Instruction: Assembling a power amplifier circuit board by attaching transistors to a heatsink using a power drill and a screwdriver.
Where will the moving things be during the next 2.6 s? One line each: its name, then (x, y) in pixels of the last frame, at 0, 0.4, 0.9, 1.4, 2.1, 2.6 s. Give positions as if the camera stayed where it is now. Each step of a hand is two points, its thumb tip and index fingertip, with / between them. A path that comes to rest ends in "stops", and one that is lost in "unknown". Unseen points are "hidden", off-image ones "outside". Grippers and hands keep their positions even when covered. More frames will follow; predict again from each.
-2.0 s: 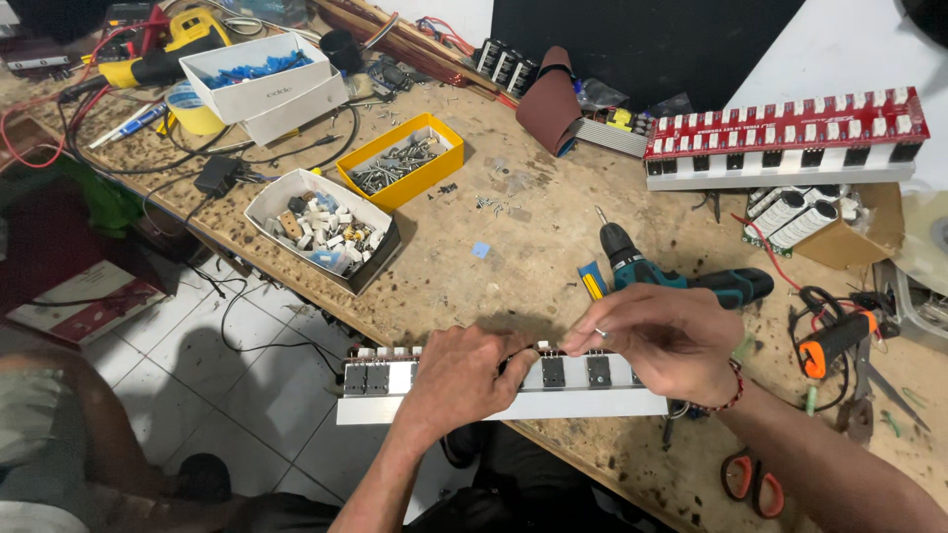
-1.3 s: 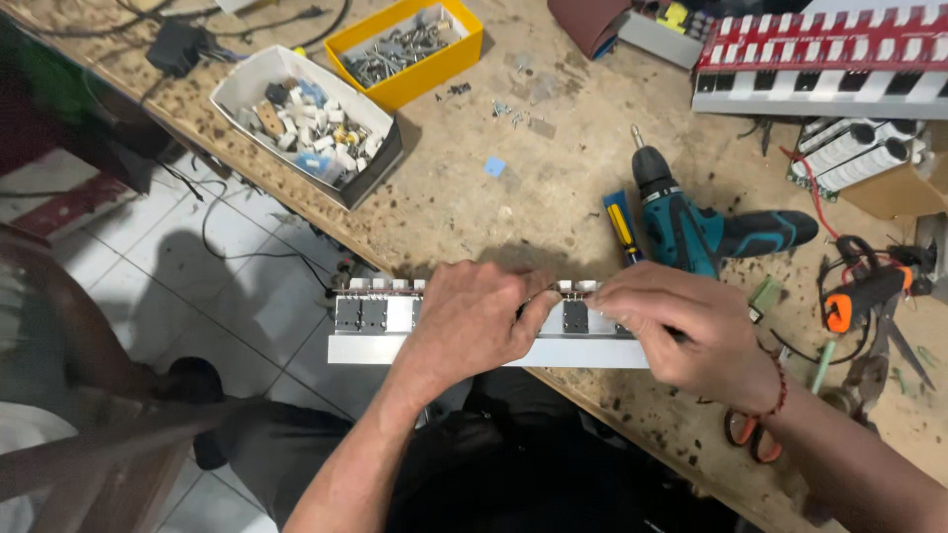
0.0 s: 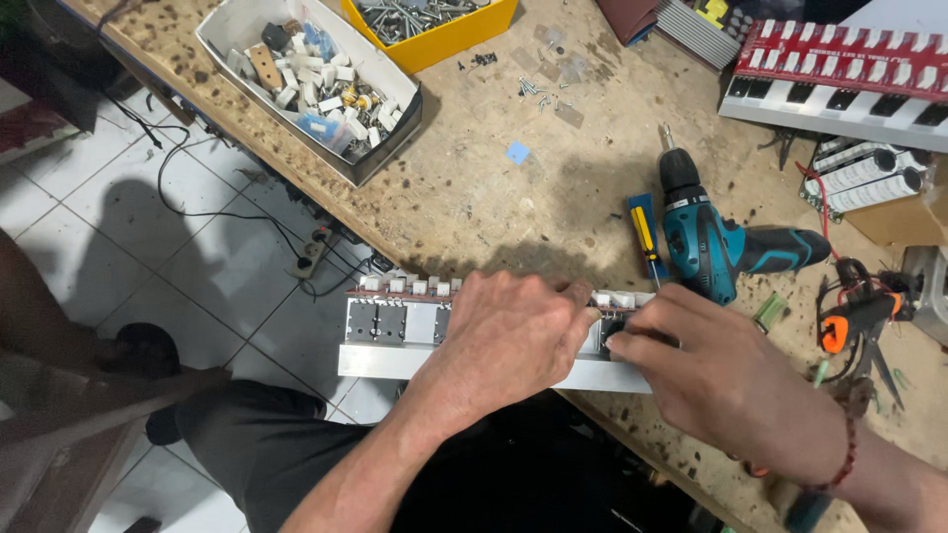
red amplifier board with aluminium heatsink: (511, 338) (513, 337) (518, 338) (529, 338) (560, 343) (562, 335)
left hand: (592, 308)/(551, 323) (595, 310)/(535, 346) (598, 310)/(542, 337) (598, 309)/(567, 307) (605, 315)/(589, 293) (609, 305)/(583, 297)
right hand: (638, 347)/(615, 349) (668, 362)/(622, 353) (629, 332)/(663, 354) (645, 338)/(640, 348) (731, 287)/(725, 212) (740, 296)/(711, 221)

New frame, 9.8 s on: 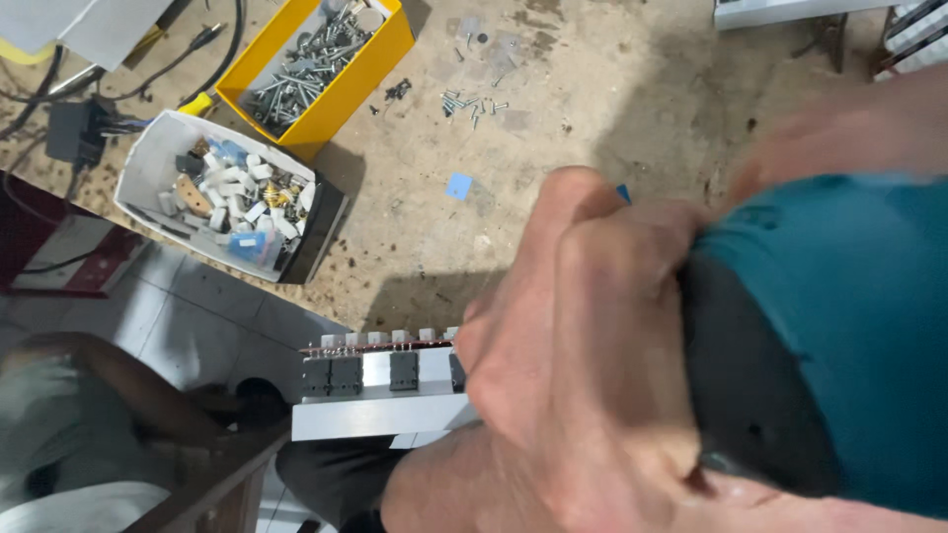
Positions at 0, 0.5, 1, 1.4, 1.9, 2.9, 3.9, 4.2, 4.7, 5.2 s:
red amplifier board with aluminium heatsink: (462, 388) (462, 388) (512, 388) (507, 407) (527, 426) (562, 427) (567, 426) (562, 417) (569, 422) (565, 430)
teal cordless drill: hidden (946, 503) (823, 126) (665, 155) (666, 156) (680, 166) stops

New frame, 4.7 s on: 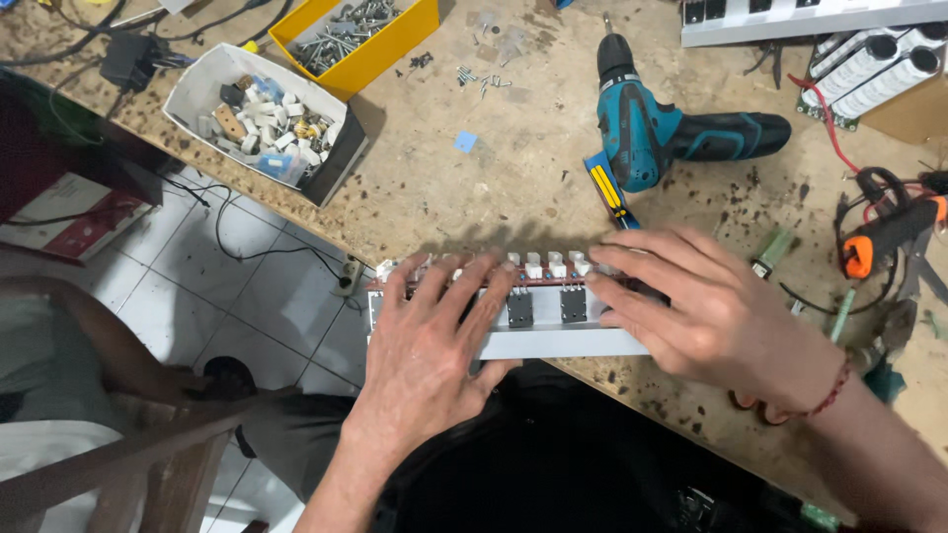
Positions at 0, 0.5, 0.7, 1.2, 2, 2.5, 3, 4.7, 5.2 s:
clear mica insulator sheet: hidden hidden hidden hidden hidden hidden hidden (520, 57) (551, 151)
left hand: (515, 359)/(508, 267) (541, 359)/(545, 309) (528, 353)/(552, 314) (524, 358)/(552, 310) (508, 363)/(553, 312) (507, 368)/(557, 317) (507, 373)/(540, 315) (524, 356)/(548, 291) (533, 346)/(550, 298)
right hand: (596, 314)/(595, 286) (577, 312)/(582, 283) (578, 310)/(587, 282) (586, 315)/(584, 272) (589, 314)/(574, 265) (582, 305)/(564, 262) (590, 196)/(614, 213) (510, 23)/(503, 26) (634, 239)/(634, 249)

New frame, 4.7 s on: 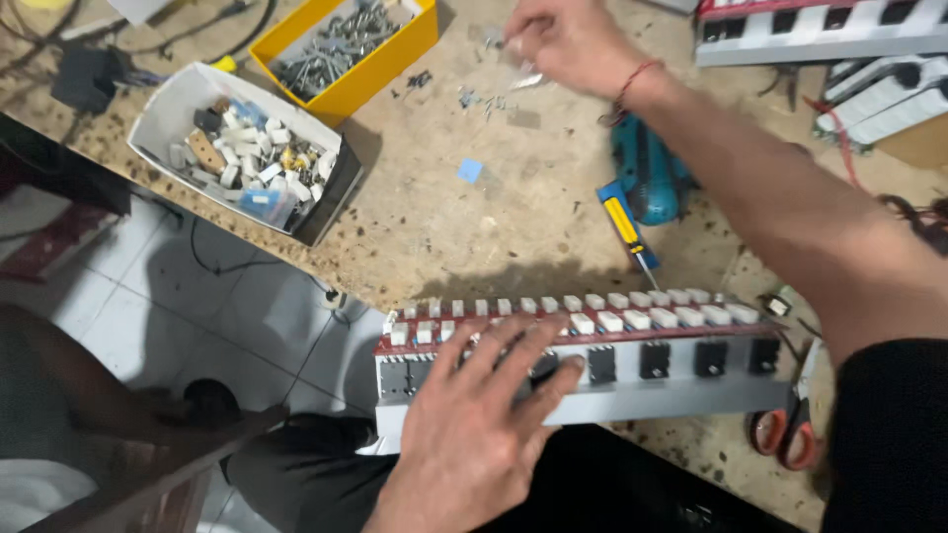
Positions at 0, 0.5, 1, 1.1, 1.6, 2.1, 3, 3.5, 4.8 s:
clear mica insulator sheet: (526, 78) (567, 191) (634, 375) (634, 373) (632, 369) (629, 368) hidden hidden hidden
left hand: (548, 429)/(576, 362) (566, 434)/(581, 375) (541, 435)/(578, 374) (542, 434)/(577, 373) (546, 436)/(577, 376) (542, 432)/(578, 373) (545, 435)/(581, 375) (549, 437)/(581, 380) (541, 418)/(578, 370)
right hand: (516, 42)/(507, 45) (679, 315)/(676, 324) (644, 364)/(645, 367) (640, 364)/(635, 354) (647, 361)/(652, 379) (648, 351)/(646, 374) (654, 475)/(637, 382) (671, 466)/(649, 381) (647, 421)/(658, 378)

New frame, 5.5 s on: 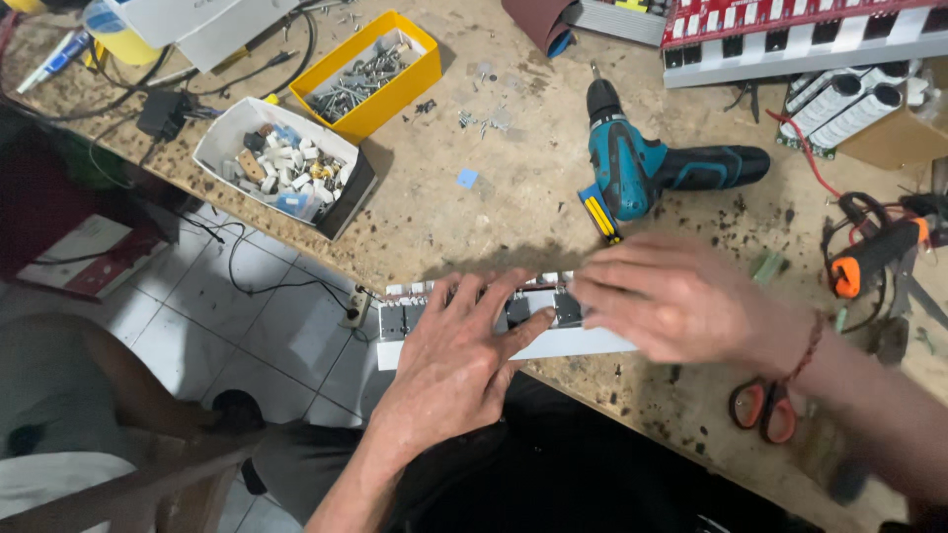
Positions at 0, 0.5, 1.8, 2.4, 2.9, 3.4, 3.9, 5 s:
left hand: (507, 363)/(544, 314) (504, 371)/(526, 285) (502, 367)/(535, 299) (507, 364)/(541, 312) (506, 363)/(550, 320) (516, 351)/(550, 317) (511, 370)/(552, 324) (524, 368)/(549, 347)
right hand: (588, 320)/(572, 293) (584, 312)/(520, 331) (634, 294)/(606, 284) (596, 381)/(591, 308) (635, 361)/(592, 299) (617, 372)/(588, 301) (628, 395)/(593, 319) (588, 330)/(549, 253)

